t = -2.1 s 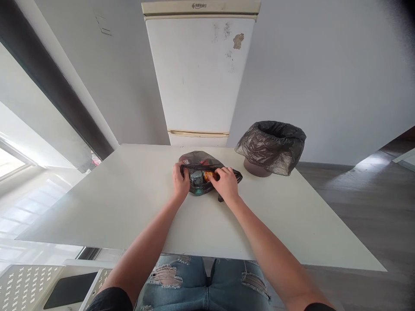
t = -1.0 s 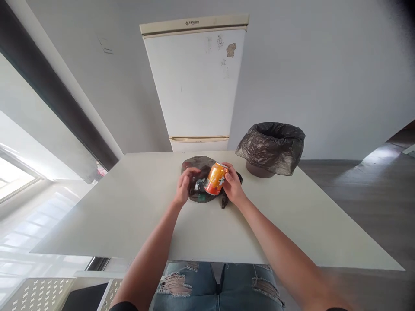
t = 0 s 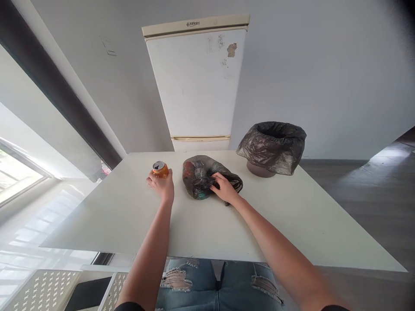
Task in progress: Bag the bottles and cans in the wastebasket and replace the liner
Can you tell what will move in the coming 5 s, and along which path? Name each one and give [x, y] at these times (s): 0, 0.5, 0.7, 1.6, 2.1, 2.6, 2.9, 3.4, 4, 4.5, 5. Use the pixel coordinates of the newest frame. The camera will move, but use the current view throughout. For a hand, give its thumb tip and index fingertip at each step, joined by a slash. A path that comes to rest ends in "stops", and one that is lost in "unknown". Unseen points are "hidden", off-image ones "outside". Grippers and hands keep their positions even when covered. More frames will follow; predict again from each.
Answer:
clear bottle with teal cap: [201, 187] [201, 187] [201, 187] [201, 190] [212, 177] [212, 178] [210, 180] [213, 183] [224, 174] [215, 195] [204, 210]
left hand: [170, 170]/[155, 171] [163, 176]/[148, 176] [165, 175]/[151, 174] [190, 174]/[189, 177] [194, 175]/[196, 172] [195, 179]/[195, 181] [193, 180]/[192, 182] [189, 179]/[187, 182] [191, 179]/[190, 183] [179, 173]/[188, 176] [199, 202]/[202, 193]
right hand: [210, 185]/[208, 184] [215, 182]/[217, 190] [213, 187]/[210, 189] [206, 196]/[195, 195] [216, 183]/[212, 175] [216, 184]/[210, 175] [215, 187]/[208, 180] [211, 189]/[205, 185] [243, 164]/[242, 168] [235, 165]/[230, 172] [222, 182]/[218, 176]

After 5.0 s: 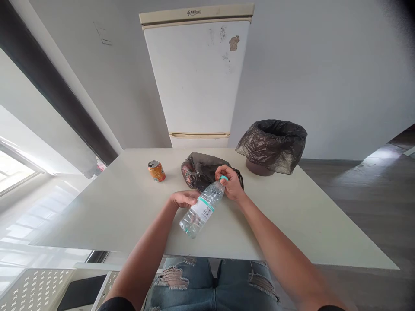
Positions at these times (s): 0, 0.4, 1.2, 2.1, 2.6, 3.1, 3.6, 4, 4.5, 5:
clear bottle with teal cap: [203, 208] [146, 175] [136, 168] stops
orange soda can: hidden [189, 176] [189, 176] [189, 176] [189, 176] [198, 175] [220, 171] [221, 179] [208, 194] [151, 188]
black plastic trash bag: [206, 171] [206, 171] [206, 174] [209, 174] [211, 174] [213, 176] [209, 178] [204, 177] stops
left hand: [197, 200]/[201, 191] [137, 183]/[160, 172] [146, 173]/[135, 170] [199, 181]/[192, 173] [196, 183]/[198, 180] [199, 183]/[199, 186] [187, 182]/[189, 186] [180, 177]/[181, 174] [216, 203]/[205, 184] [162, 191]/[146, 187]
right hand: [222, 180]/[217, 173] [232, 167]/[217, 169] [222, 171]/[224, 181] [212, 186]/[209, 187] [208, 182]/[207, 175] [206, 184]/[204, 179] [229, 165]/[222, 163] [233, 167]/[221, 163] [228, 184]/[208, 173] [220, 178]/[208, 175]

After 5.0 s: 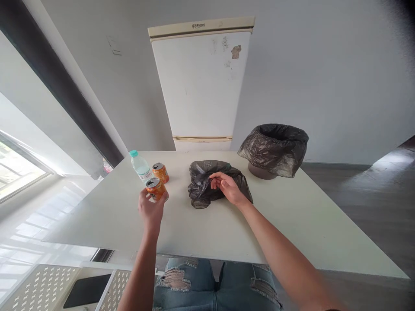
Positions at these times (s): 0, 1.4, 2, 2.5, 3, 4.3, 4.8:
clear bottle with teal cap: hidden hidden hidden [222, 179] [241, 184] [111, 190] [127, 182]
black plastic trash bag: [211, 183] [219, 191] [222, 200] [219, 200] [216, 198] [198, 202] [212, 192]
left hand: [166, 193]/[151, 188] [227, 216]/[231, 213] [201, 179]/[206, 173] [193, 186]/[195, 177] [191, 176]/[191, 170] [124, 198]/[117, 183] [136, 184]/[119, 179]

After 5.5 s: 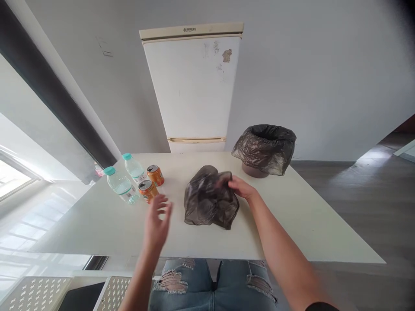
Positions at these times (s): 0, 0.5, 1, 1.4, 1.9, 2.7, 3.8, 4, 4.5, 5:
black plastic trash bag: [210, 199] [204, 213] [202, 211] [211, 191] [235, 190] [208, 247] [237, 207] [241, 202] [206, 215] [202, 221]
left hand: [171, 204]/[166, 198] [177, 217]/[179, 208] [163, 206]/[163, 202] [161, 192]/[165, 183] [157, 204]/[160, 207] [208, 185]/[211, 186] [180, 208]/[187, 206] [175, 210]/[181, 205] [248, 215]/[246, 200] [239, 210]/[239, 208]
right hand: [229, 183]/[221, 185] [214, 185]/[212, 178] [231, 159]/[233, 159] [238, 126]/[235, 124] [234, 109]/[248, 109] [206, 194]/[208, 180] [293, 206]/[292, 212] [300, 208]/[293, 205] [265, 207]/[260, 208] [249, 198]/[245, 207]

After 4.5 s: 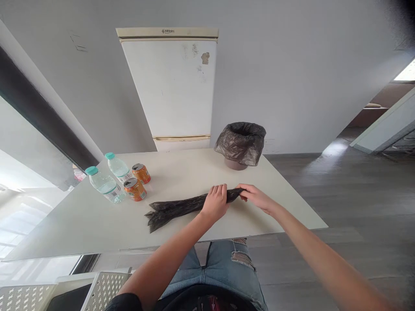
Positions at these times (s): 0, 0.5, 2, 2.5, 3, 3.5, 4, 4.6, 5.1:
black plastic trash bag: [191, 206] [187, 212] [201, 197] [188, 192] [189, 193] [190, 190] [194, 198] [203, 188] [187, 208]
left hand: [228, 202]/[226, 189] [220, 199]/[221, 197] [186, 198]/[187, 189] [179, 190]/[180, 193] [177, 187]/[173, 195] [188, 200]/[186, 183] [188, 201]/[187, 202] [196, 200]/[196, 200] [187, 191]/[188, 211]
right hand: [240, 193]/[237, 194] [227, 187]/[224, 195] [192, 197]/[189, 196] [200, 195]/[195, 193] [198, 196]/[200, 193] [198, 192]/[201, 191] [200, 197]/[200, 198] [196, 187]/[197, 186] [196, 200]/[191, 202]

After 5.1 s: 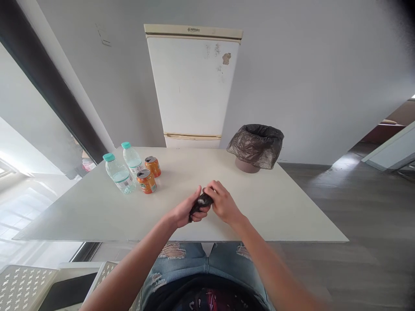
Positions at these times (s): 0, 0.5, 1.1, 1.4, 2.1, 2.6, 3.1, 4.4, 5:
black plastic trash bag: [202, 203] [206, 207] [214, 197] [217, 199] [209, 201] [284, 206] [307, 199] stops
small wastebasket with black liner: [254, 148] [254, 148] [254, 148] [254, 148] [254, 148] [254, 148] [254, 148] [255, 146] [223, 159]
left hand: [203, 185]/[202, 207] [213, 211]/[213, 210] [201, 201]/[210, 197] [209, 210]/[215, 201] [192, 200]/[194, 201] stops
right hand: [210, 197]/[204, 198] [214, 217]/[200, 196] [222, 200]/[216, 201] [228, 199]/[217, 199] [209, 208]/[202, 197] [280, 214]/[276, 200] [319, 193]/[309, 183] [252, 143]/[252, 136] [221, 161]/[214, 155]

